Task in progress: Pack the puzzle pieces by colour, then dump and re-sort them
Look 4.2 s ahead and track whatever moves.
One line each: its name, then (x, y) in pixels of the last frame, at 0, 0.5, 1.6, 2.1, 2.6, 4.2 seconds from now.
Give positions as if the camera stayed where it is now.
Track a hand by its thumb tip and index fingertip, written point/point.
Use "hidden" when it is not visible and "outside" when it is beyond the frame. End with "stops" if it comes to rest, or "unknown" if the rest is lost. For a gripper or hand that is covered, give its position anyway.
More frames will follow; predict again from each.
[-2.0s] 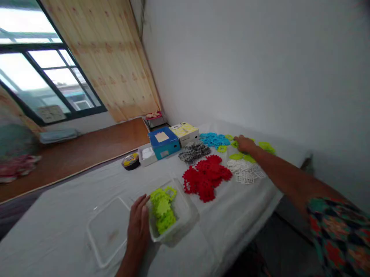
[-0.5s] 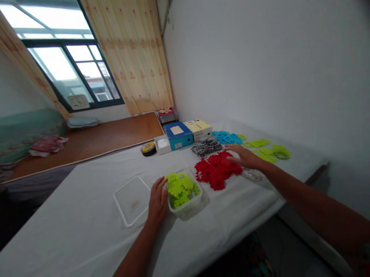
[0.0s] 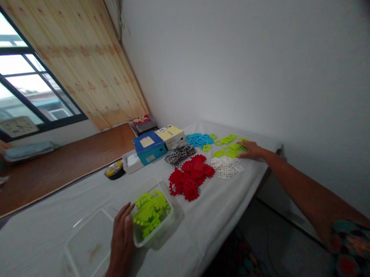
right hand: (238, 156)/(237, 143) (215, 154)/(212, 149) (224, 145)/(229, 140) unknown

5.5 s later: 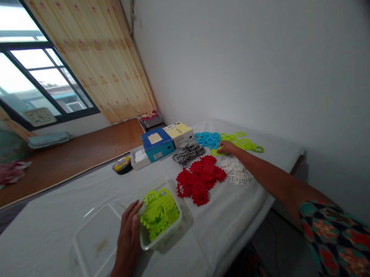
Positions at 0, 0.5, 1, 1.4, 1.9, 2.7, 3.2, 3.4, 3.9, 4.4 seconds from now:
handful of green puzzle pieces: hidden (225, 139) (226, 139) (229, 140) (230, 137) (238, 136) (168, 187) (161, 207) hidden hidden
left hand: (137, 217)/(142, 205) (136, 218)/(141, 206) (135, 218)/(140, 206) (135, 218)/(140, 206) (136, 218)/(141, 205) (137, 217)/(143, 205) (138, 217)/(144, 203) (140, 218)/(143, 202) (144, 218)/(149, 207) (142, 217)/(147, 206)
right hand: (217, 152)/(218, 150) (226, 145)/(222, 133) (223, 144)/(223, 137) (226, 145)/(229, 139) (226, 143)/(229, 133) (235, 133)/(237, 131) (161, 179)/(160, 180) (152, 188)/(151, 187) (156, 226)/(144, 224) (220, 158)/(214, 155)

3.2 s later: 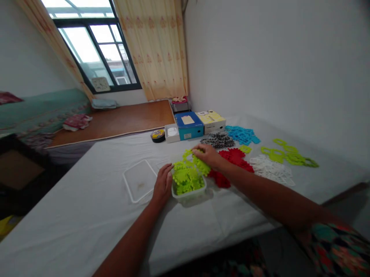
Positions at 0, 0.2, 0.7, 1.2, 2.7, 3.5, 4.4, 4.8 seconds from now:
handful of green puzzle pieces: (198, 160) (188, 173) hidden hidden hidden hidden hidden hidden
handful of green puzzle pieces: (301, 159) (301, 159) (301, 159) (301, 159) (291, 154) (299, 161) (222, 166) (187, 168)
left hand: (171, 174)/(175, 166) (171, 175)/(174, 165) (174, 176)/(178, 171) (172, 175)/(176, 169) (171, 174)/(175, 169) (171, 174)/(175, 168) (171, 176)/(177, 176) (174, 185)/(179, 184)
right hand: (193, 152)/(192, 153) (184, 157)/(181, 157) (183, 185)/(175, 180) (249, 154)/(242, 149) (287, 160)/(291, 151) (287, 163)/(288, 158) unknown

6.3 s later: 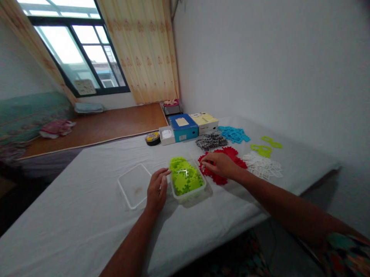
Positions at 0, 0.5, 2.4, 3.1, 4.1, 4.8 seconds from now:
clear plastic lid: (136, 185) (136, 185) (136, 185) (136, 185) (138, 177) (174, 167)
handful of green puzzle pieces: (265, 147) (265, 147) (265, 136) (183, 166) hidden hidden
left hand: (168, 175)/(174, 170) (170, 173)/(173, 168) (170, 173)/(173, 169) (166, 175)/(171, 169) (147, 192)/(149, 185) (175, 184)/(168, 178)
right hand: (204, 163)/(201, 164) (266, 153)/(262, 143) (262, 137)/(266, 137) (194, 170)/(192, 164) (202, 174)/(197, 172) (192, 169)/(192, 155)

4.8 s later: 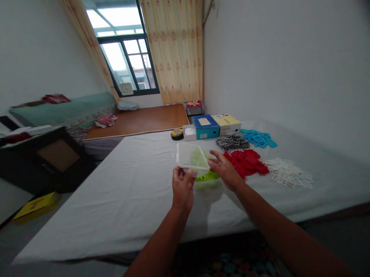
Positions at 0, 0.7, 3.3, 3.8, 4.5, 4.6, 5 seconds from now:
clear plastic container: (205, 171) (205, 171) (319, 161) stops
clear plastic lid: (193, 158) (203, 166) (321, 155) stops
left hand: (193, 169)/(188, 165) (185, 172)/(187, 173) (190, 166)/(190, 164) (182, 155)/(181, 153) (181, 140)/(181, 136) (185, 139)/(186, 136) (187, 140)/(189, 141)
right hand: (208, 161)/(209, 150) (217, 174)/(212, 169) (349, 154)/(352, 157) (206, 177)/(200, 173) (197, 177)/(191, 177) stops

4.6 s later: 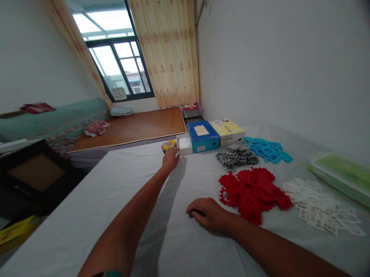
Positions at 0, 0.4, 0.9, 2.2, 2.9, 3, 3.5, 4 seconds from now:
small white box: (184, 145) (185, 150) (200, 198) (197, 196) (201, 199) stops
white moulded box insert: (184, 142) (185, 147) (198, 194) (163, 202) (153, 197) stops
handful of blue puzzle pieces: (268, 151) (268, 151) (268, 151) (268, 151) (268, 151) (268, 151) (260, 147) (268, 147)
left hand: (178, 155)/(180, 150) (181, 157)/(184, 156) (199, 202)/(201, 196) (178, 186)/(177, 177) (190, 190)/(193, 182) stops
right hand: (195, 217)/(186, 216) (195, 217)/(186, 216) (225, 176)/(219, 172) (195, 225)/(200, 219) (263, 156)/(265, 139) (259, 157)/(261, 140) (260, 153)/(261, 142) (266, 148)/(269, 140)

